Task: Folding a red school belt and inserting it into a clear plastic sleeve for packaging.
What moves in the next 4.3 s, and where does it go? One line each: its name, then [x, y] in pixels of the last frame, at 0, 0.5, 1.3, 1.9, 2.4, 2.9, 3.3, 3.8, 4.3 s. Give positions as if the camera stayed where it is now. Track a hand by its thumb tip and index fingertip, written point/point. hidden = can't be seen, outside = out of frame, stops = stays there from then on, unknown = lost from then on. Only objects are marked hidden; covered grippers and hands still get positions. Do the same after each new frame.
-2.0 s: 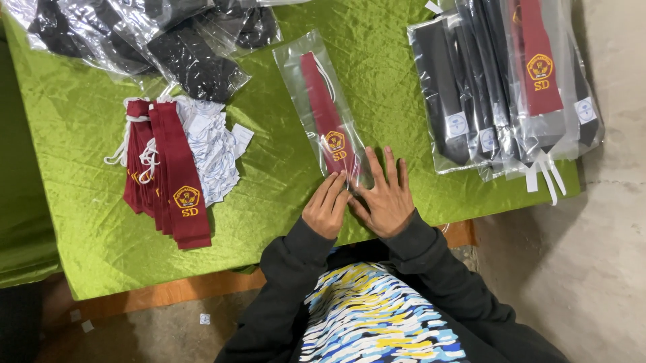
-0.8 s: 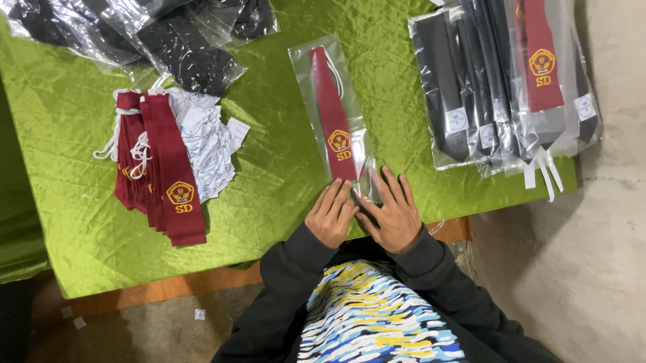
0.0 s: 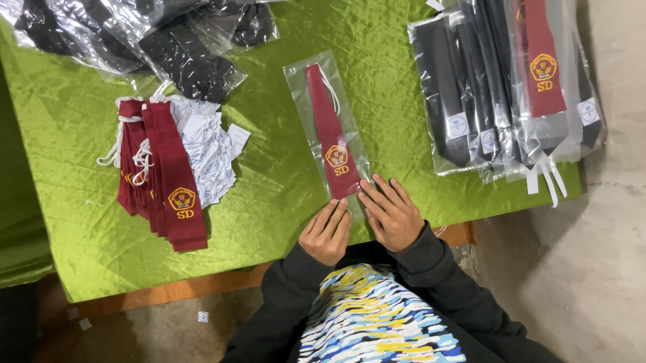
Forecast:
red school tie in clear plastic sleeve: [329, 130] [333, 126] [349, 130] [326, 139] [328, 138] [329, 138] [350, 187] [339, 136] [334, 145]
left hand: [351, 220]/[350, 214] [339, 205]/[323, 188] [331, 194]/[320, 175] [358, 229]/[330, 198] [345, 224]/[341, 221] [335, 206]/[332, 192] [318, 256]/[326, 182] [330, 127]/[318, 100] [310, 105]/[292, 69]
right hand: [367, 209]/[357, 192] [343, 228]/[344, 197] [385, 181]/[384, 166] [390, 210]/[390, 229] [352, 223]/[347, 202] [341, 240]/[341, 204] [388, 205]/[383, 202] [343, 55]/[335, 45] [335, 85]/[330, 60]

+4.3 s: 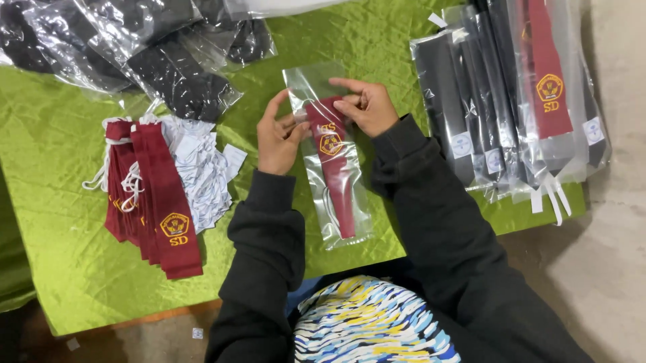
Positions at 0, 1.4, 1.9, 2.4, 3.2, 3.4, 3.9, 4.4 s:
red school tie in clear plastic sleeve: [333, 163] [559, 51] [551, 69] stops
red school tie with white loop: [166, 197] [166, 197] [166, 197] [161, 180] [110, 198] [107, 207] [132, 189] [102, 117]
left hand: [308, 124]/[289, 87] [307, 113]/[301, 97] [260, 157]/[260, 147] [184, 186]/[144, 178] [88, 201]/[87, 206] [85, 206]/[62, 200] [124, 189]/[93, 176] [81, 86]/[85, 73]
right hand: [334, 104]/[329, 78] [568, 18]/outside [559, 122]/[579, 94] [409, 213]/[404, 212] [407, 214]/[404, 212] [405, 212]/[404, 209] [400, 213]/[399, 211] [400, 213]/[398, 212]

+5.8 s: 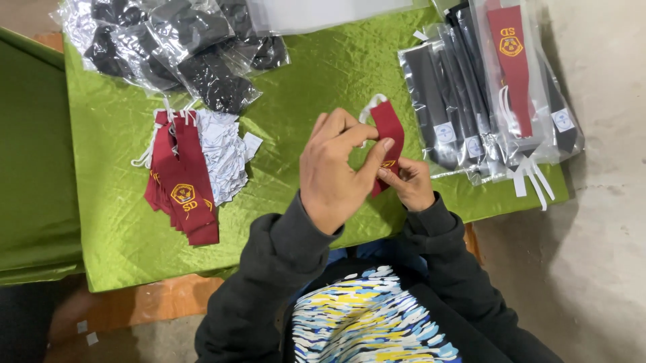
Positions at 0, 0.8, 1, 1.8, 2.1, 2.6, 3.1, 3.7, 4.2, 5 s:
red school tie with white loop: [390, 141] [469, 154] [477, 122] [358, 134] [352, 137] [348, 132] [340, 132] stops
left hand: [387, 144]/[377, 145] [466, 153]/[489, 96] [455, 114]/[490, 120] [295, 131]/[290, 127] [286, 147]/[283, 150] [279, 147]/[277, 149] [312, 166]/[320, 144] [308, 158]/[294, 140] [305, 156]/[291, 140] [299, 156]/[286, 142]
right hand: [376, 171]/[376, 166] [433, 133]/[442, 123] [447, 119]/[455, 116] [403, 141]/[407, 124] [394, 126]/[397, 111] [397, 113]/[394, 104] [384, 134]/[382, 127] [389, 133]/[386, 125] stops

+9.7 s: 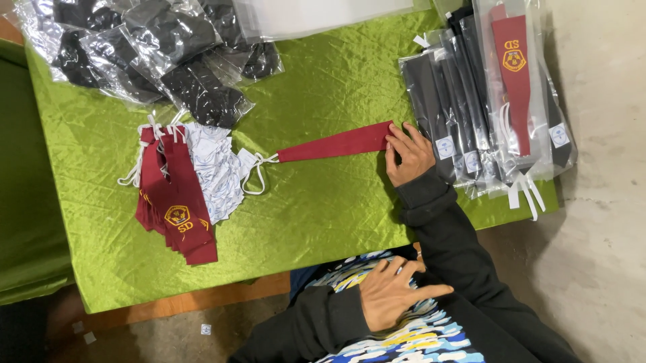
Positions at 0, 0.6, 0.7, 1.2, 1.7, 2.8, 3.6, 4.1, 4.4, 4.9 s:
left hand: [404, 283]/[448, 280] [265, 186]/[257, 171] [254, 189]/[250, 177] [192, 184]/[183, 169] [222, 184]/[222, 178] [195, 192]/[195, 180] [187, 184]/[199, 193] [198, 190]/[188, 179] [205, 183]/[187, 178] [316, 153]/[314, 147]

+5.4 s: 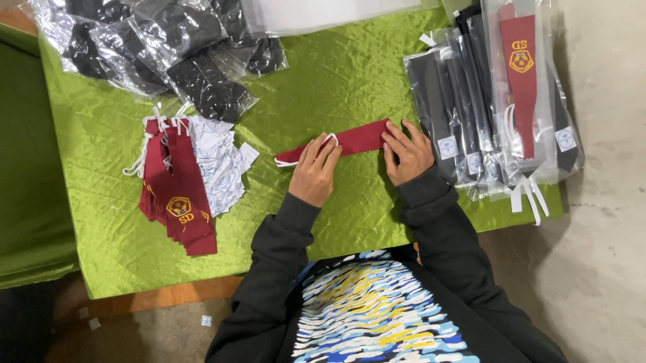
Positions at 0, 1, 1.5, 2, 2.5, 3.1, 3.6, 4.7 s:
red school tie with white loop: [336, 144] [338, 143] [335, 146] [335, 147] [331, 147] [334, 146] [331, 157] [336, 148]
left hand: [329, 160]/[339, 147] [349, 156]/[352, 141] [298, 170]/[284, 149] [297, 162]/[285, 151] [290, 162]/[283, 156] [278, 165]/[284, 162] [279, 156]/[285, 157] [290, 173]/[291, 162]
right hand: [387, 143]/[383, 134] [387, 144]/[384, 136] [387, 144]/[383, 136] [377, 149]/[375, 138] [347, 147]/[348, 144] [360, 155]/[351, 144] [358, 144]/[361, 148] [382, 152]/[383, 140]

